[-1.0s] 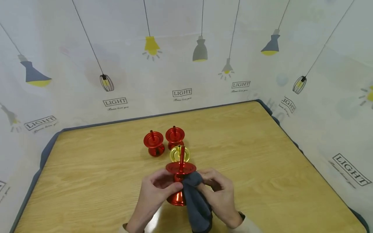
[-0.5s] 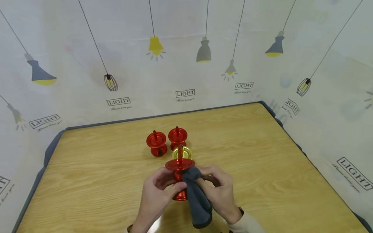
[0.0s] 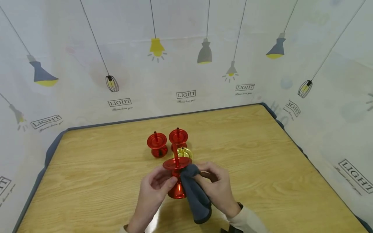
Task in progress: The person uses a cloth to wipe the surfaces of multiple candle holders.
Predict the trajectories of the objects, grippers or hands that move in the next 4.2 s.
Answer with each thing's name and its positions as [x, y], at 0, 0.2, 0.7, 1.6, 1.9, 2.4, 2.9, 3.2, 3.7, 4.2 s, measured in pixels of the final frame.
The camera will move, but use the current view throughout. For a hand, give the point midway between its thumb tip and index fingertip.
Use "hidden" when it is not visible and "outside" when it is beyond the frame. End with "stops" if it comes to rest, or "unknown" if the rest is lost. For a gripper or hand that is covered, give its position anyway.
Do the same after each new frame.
red metal candle holder: [177, 176] [174, 177] [173, 178] [173, 183] [175, 177] [176, 181] [175, 184] [177, 178] [177, 178] [177, 184]
dark blue-grey cloth: [196, 194] [193, 193] [191, 195] [196, 198] [195, 195] [199, 198] [199, 201] [197, 198] [196, 198] [200, 200]

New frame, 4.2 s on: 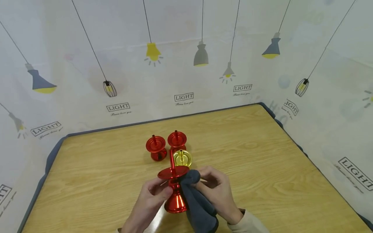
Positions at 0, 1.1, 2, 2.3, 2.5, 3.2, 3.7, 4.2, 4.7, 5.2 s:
red metal candle holder: [175, 186] [176, 185] [175, 182] [175, 183] [176, 184] [177, 181] [175, 189] [178, 181] [176, 184] [167, 179]
dark blue-grey cloth: [198, 203] [197, 204] [195, 202] [194, 203] [199, 202] [197, 200] [199, 204] [196, 200] [195, 202] [194, 194]
left hand: [178, 175] [179, 175] [177, 173] [179, 175] [178, 175] [179, 174] [178, 177] [182, 174] [179, 176] [171, 171]

